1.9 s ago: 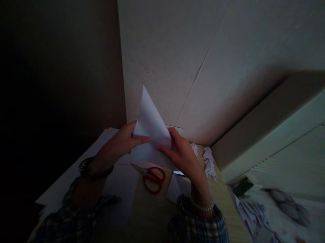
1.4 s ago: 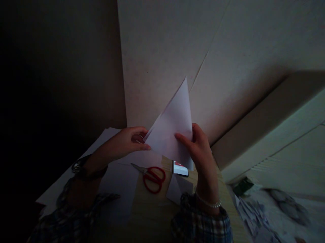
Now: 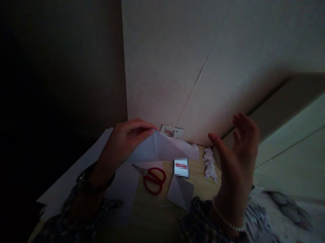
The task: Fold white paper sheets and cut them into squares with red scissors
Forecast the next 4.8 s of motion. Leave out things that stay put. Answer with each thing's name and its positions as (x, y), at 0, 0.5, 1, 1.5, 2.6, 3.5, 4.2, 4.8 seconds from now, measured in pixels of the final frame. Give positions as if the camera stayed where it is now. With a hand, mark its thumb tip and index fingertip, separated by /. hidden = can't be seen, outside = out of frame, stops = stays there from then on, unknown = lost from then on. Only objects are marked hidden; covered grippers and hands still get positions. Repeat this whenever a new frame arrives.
large white paper folded into a triangle: (158, 148) (162, 166) (163, 166) (163, 169) (169, 161) (166, 151) (157, 149) (158, 128)
left hand: (156, 131)/(157, 132) (167, 141)/(165, 140) (167, 142)/(165, 143) (168, 143)/(165, 144) (157, 146)/(156, 149) (137, 123)/(130, 118) (119, 108)/(116, 109) (151, 127)/(145, 112)
right hand: (208, 132)/(233, 114) (166, 144)/(168, 150) (168, 145)/(169, 151) (167, 146)/(169, 150) (187, 140)/(187, 144) (199, 146)/(202, 152) (190, 151)/(192, 160) (195, 141)/(198, 147)

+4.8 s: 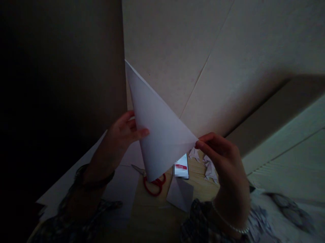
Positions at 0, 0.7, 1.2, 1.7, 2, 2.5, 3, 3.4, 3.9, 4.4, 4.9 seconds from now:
large white paper folded into a triangle: (158, 130) (149, 135) (154, 131) (153, 129) (155, 129) (160, 129) (161, 129) (162, 133) (127, 119) (127, 120) (131, 127)
left hand: (152, 128)/(145, 114) (151, 133)/(145, 122) (155, 137)/(150, 125) (146, 130)/(141, 124) (143, 127)/(141, 126) (145, 124)/(142, 132) (145, 126)/(144, 129) (147, 131)/(143, 138) (116, 121)/(115, 125) (114, 121)/(114, 123) (118, 123)/(118, 125)
right hand: (195, 142)/(198, 148) (176, 150)/(178, 156) (178, 148)/(180, 155) (179, 146)/(181, 152) (180, 147)/(183, 153) (182, 146)/(186, 153) (182, 147)/(186, 154) (185, 147)/(188, 153) (195, 156)/(193, 162) (207, 154)/(201, 162) (192, 159)/(191, 172)

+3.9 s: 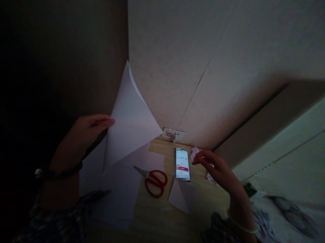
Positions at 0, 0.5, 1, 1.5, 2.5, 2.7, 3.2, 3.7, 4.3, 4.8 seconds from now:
large white paper folded into a triangle: (130, 120) (130, 121) (133, 127) (133, 127) (133, 129) (135, 129) (134, 130) (138, 132) stops
left hand: (119, 122)/(118, 125) (117, 122)/(117, 123) (121, 124)/(121, 126) (118, 125)/(118, 127) (121, 125)/(119, 128) (121, 126)/(120, 128) (121, 127)/(121, 128) (127, 128)/(124, 129) stops
right hand: (197, 157)/(195, 162) (210, 155)/(203, 163) (194, 160)/(194, 173) stops

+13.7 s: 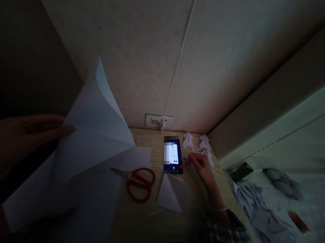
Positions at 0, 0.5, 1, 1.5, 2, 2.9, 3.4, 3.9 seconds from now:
large white paper folded into a triangle: hidden hidden (111, 137) (120, 158) (110, 167) (43, 160) stops
smartphone: (173, 155) (173, 155) (173, 155) (172, 154) (178, 155) (133, 118) (117, 119) (128, 116)
right hand: (187, 153)/(188, 167) (186, 151)/(182, 159) (185, 151)/(186, 148) (163, 158)/(175, 143) (177, 151)/(179, 140) (155, 124)/(163, 104) (154, 133)/(162, 106) (152, 131)/(160, 104)

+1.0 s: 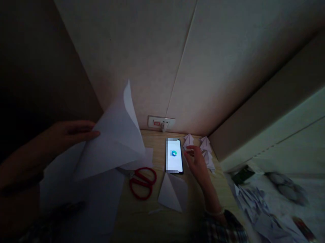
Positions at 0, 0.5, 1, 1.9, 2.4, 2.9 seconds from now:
large white paper folded into a triangle: (116, 136) (124, 156) (117, 161) (69, 151) stops
smartphone: (174, 156) (173, 154) (178, 155) (138, 118) (128, 118) (136, 116)
left hand: (100, 129)/(100, 132) (116, 149)/(117, 145) (142, 154)/(145, 144) (142, 140)/(148, 108) (141, 162)/(145, 103) (145, 146)/(147, 108)
right hand: (185, 152)/(187, 149) (164, 158)/(176, 144) (178, 151)/(180, 141) (157, 124)/(165, 107) (156, 131)/(163, 108) (154, 130)/(162, 107)

